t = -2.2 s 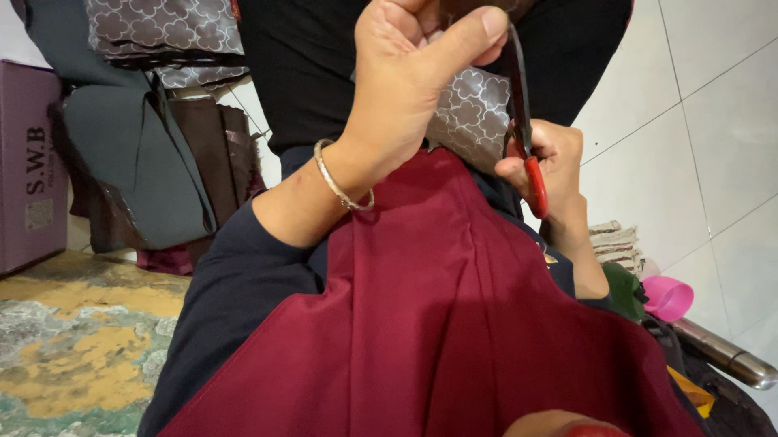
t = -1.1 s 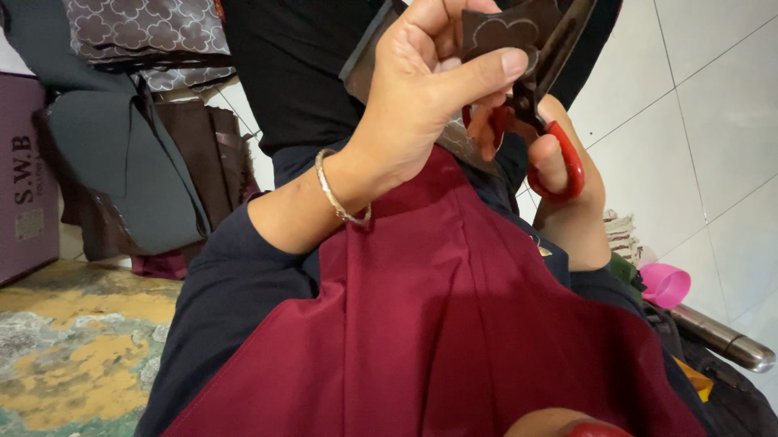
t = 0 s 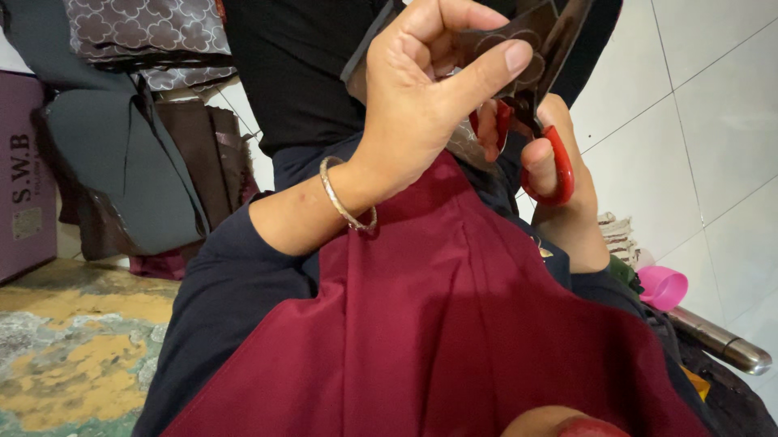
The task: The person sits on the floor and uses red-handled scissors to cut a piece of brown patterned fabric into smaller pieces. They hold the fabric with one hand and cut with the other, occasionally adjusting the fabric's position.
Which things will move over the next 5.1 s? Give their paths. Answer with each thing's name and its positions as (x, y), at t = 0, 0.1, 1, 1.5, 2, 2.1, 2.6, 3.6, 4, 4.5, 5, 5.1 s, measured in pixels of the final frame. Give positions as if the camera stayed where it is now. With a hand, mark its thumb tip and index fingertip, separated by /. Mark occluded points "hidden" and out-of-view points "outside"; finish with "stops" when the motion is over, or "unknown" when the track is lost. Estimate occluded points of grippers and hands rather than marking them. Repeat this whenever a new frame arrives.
red-handled scissors: (528, 101) (528, 100) (526, 88) (521, 84) (520, 82) (518, 80) (516, 80) (542, 68) (545, 55) (534, 50) (544, 48) (546, 47)
small brown flower-patterned fabric piece: (508, 51) (508, 50) (505, 49) (499, 45) (499, 45) (499, 43) (495, 42) (508, 28) (514, 7) outside outside outside
left hand: (510, 56)/(496, 41) (510, 56)/(498, 42) (514, 44)/(509, 40) (510, 43)/(507, 34) (510, 43)/(505, 38) (511, 42)/(506, 38) (507, 42)/(505, 34) (523, 29)/(519, 21) (524, 11)/outside outside outside outside
right hand: (548, 157)/(480, 120) (547, 155)/(481, 122) (541, 147)/(476, 92) (535, 144)/(489, 117) (538, 143)/(480, 107) (537, 144)/(477, 102) (527, 132)/(475, 81) (564, 131)/(510, 105) (568, 119)/(521, 102) (547, 105)/(500, 95) (555, 102)/(509, 81) (556, 102)/(515, 83)

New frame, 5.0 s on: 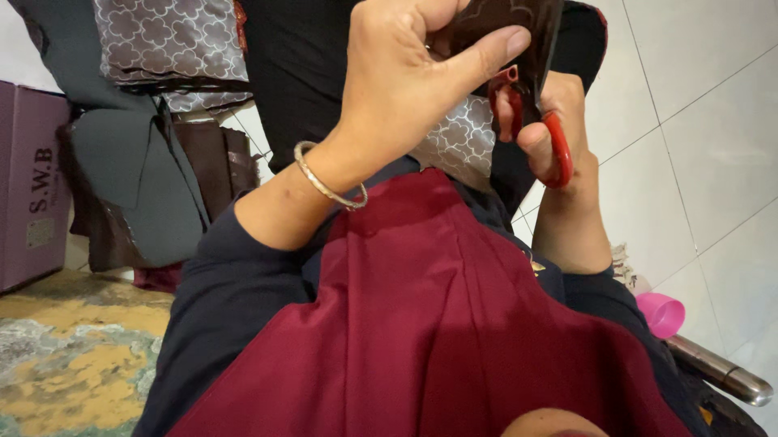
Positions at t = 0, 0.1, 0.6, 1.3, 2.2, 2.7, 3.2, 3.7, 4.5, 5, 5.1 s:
red-handled scissors: (531, 91) (533, 91) (533, 91) (542, 93) (537, 94) (521, 103) (518, 100) (519, 108) stops
small brown flower-patterned fabric piece: (496, 27) (497, 26) (497, 28) (500, 23) (499, 11) (494, 23) (494, 21) (487, 20) (479, 25) stops
left hand: (515, 35)/(498, 38) (515, 36)/(498, 36) (515, 46)/(502, 49) (502, 46)/(490, 29) (514, 16)/(492, 49) (514, 25)/(499, 46) (514, 23)/(506, 36) (507, 21)/(499, 30) (487, 20)/(487, 36) (485, 20)/(479, 43) (486, 21)/(481, 43)
right hand: (539, 140)/(501, 118) (541, 140)/(506, 121) (547, 144)/(512, 128) (558, 147)/(528, 139) (547, 148)/(519, 145) (537, 152)/(501, 146) (533, 148)/(499, 150) (531, 157)/(499, 152) (527, 144)/(494, 151) stops

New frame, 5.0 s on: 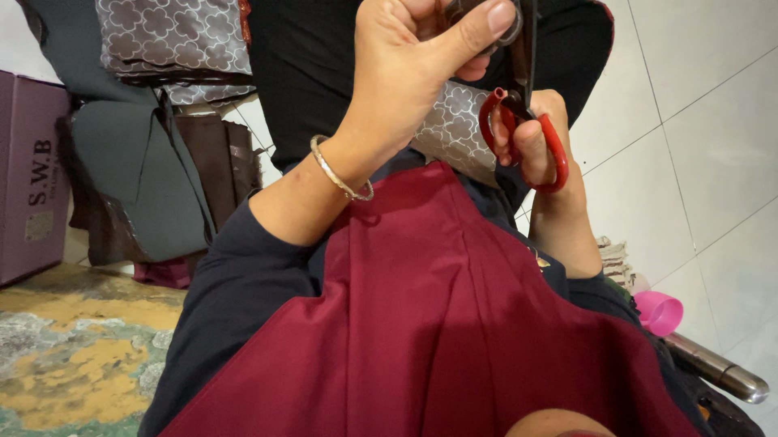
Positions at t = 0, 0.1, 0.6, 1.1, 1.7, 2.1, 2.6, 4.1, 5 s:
red-handled scissors: (521, 100) (520, 100) (521, 102) (527, 110) (531, 106) (533, 105) (545, 106) (491, 115) (504, 123)
small brown flower-patterned fabric piece: (489, 16) (489, 16) (481, 21) (477, 41) (501, 40) (502, 39) (506, 44) (482, 36) (511, 44)
left hand: (496, 8)/(489, 33) (497, 9)/(490, 33) (489, 13)/(486, 20) (490, 33)/(481, 44) (516, 40)/(501, 55) (516, 37)/(506, 48) (518, 47)/(497, 53) (500, 43)/(494, 44) (528, 60)/(521, 53)
right hand: (537, 133)/(506, 144) (535, 134)/(506, 144) (536, 138)/(506, 142) (540, 157)/(504, 144) (544, 151)/(511, 146) (546, 150)/(514, 147) (560, 158)/(535, 153) (488, 116)/(463, 144) (486, 126)/(479, 141)

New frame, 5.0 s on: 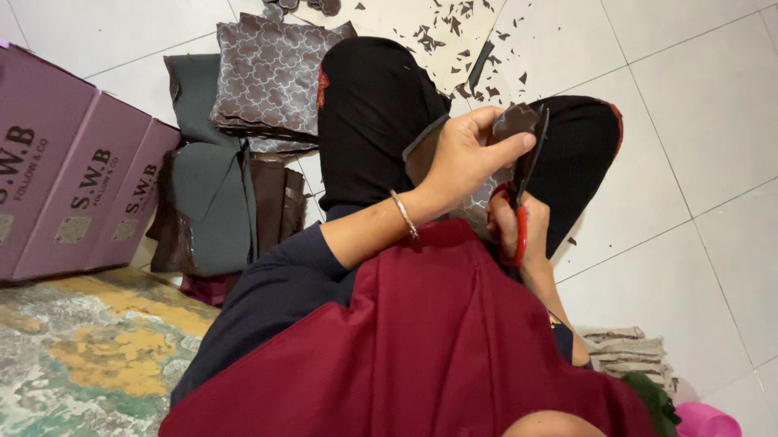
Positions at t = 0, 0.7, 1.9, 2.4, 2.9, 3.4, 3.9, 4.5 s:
red-handled scissors: (515, 194) (524, 193) (519, 201) (520, 202) (517, 201) (586, 177) (604, 147) (546, 182)
small brown flower-patterned fabric piece: (515, 126) (495, 107) (474, 115) (474, 116) (477, 115) (495, 126) (524, 129) (497, 108)
left hand: (529, 139)/(524, 134) (507, 118)/(498, 129) (484, 109)/(475, 131) (484, 111)/(481, 129) (483, 108)/(475, 133) (485, 133)/(482, 134) (501, 146)/(496, 130) (480, 119)/(484, 109)
right hand: (498, 195)/(492, 208) (520, 219)/(497, 222) (502, 230)/(501, 225) (500, 231)/(517, 235) (492, 230)/(517, 231) (528, 203)/(546, 185) (544, 140)/(565, 141) (512, 212)/(526, 202)

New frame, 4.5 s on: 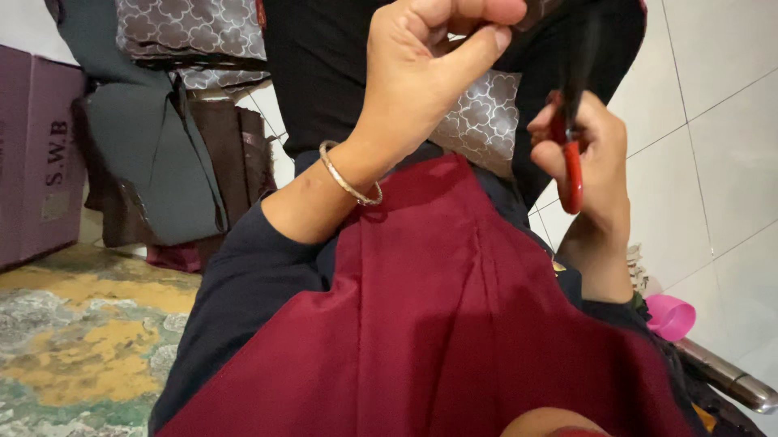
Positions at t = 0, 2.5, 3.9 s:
red-handled scissors: (570, 107) (605, 86) (654, 56)
small brown flower-patterned fabric piece: (525, 15) hidden (504, 15)
left hand: (501, 32)/(507, 18) outside (504, 23)/(512, 6)
right hand: (530, 148)/(541, 131) (554, 105)/(572, 84) (613, 79)/(607, 59)

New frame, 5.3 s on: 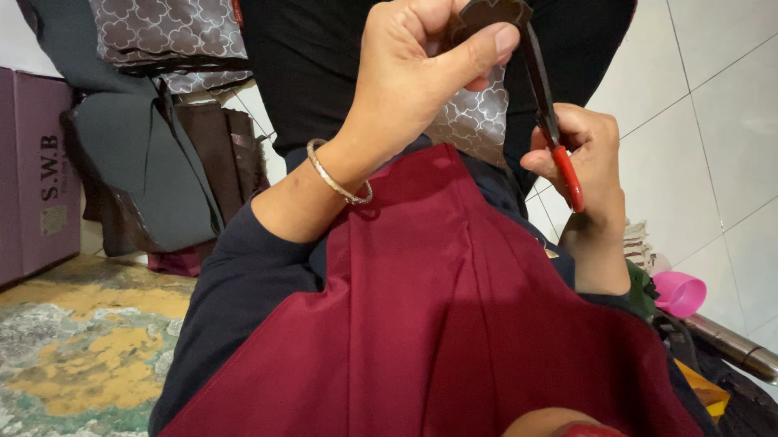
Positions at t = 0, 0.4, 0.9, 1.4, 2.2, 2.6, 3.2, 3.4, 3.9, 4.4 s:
red-handled scissors: (550, 121) (550, 118) (547, 114) (549, 101) (538, 93) (533, 93) (532, 98) (542, 84) (578, 43) (586, 44)
small brown flower-patterned fabric piece: (492, 23) (490, 22) (507, 58) (504, 54) (497, 46) (493, 45) (495, 49) (495, 43) (507, 45) (512, 51)
left hand: (504, 35)/(497, 50) (505, 34)/(502, 30) (515, 53)/(515, 46) (514, 50)/(511, 40) (507, 35)/(504, 29) (501, 34)/(500, 28) (503, 39)/(503, 32) (501, 35)/(501, 25) (493, 25)/(489, 43) (500, 36)/(515, 25)
right hand: (523, 165)/(545, 155) (541, 168)/(538, 148) (548, 160)/(513, 119) (553, 153)/(518, 116) (542, 134)/(521, 122) (548, 140)/(510, 116) (552, 142)/(516, 129) (561, 137)/(514, 109) (534, 47)/(528, 66) (543, 47)/(531, 62)

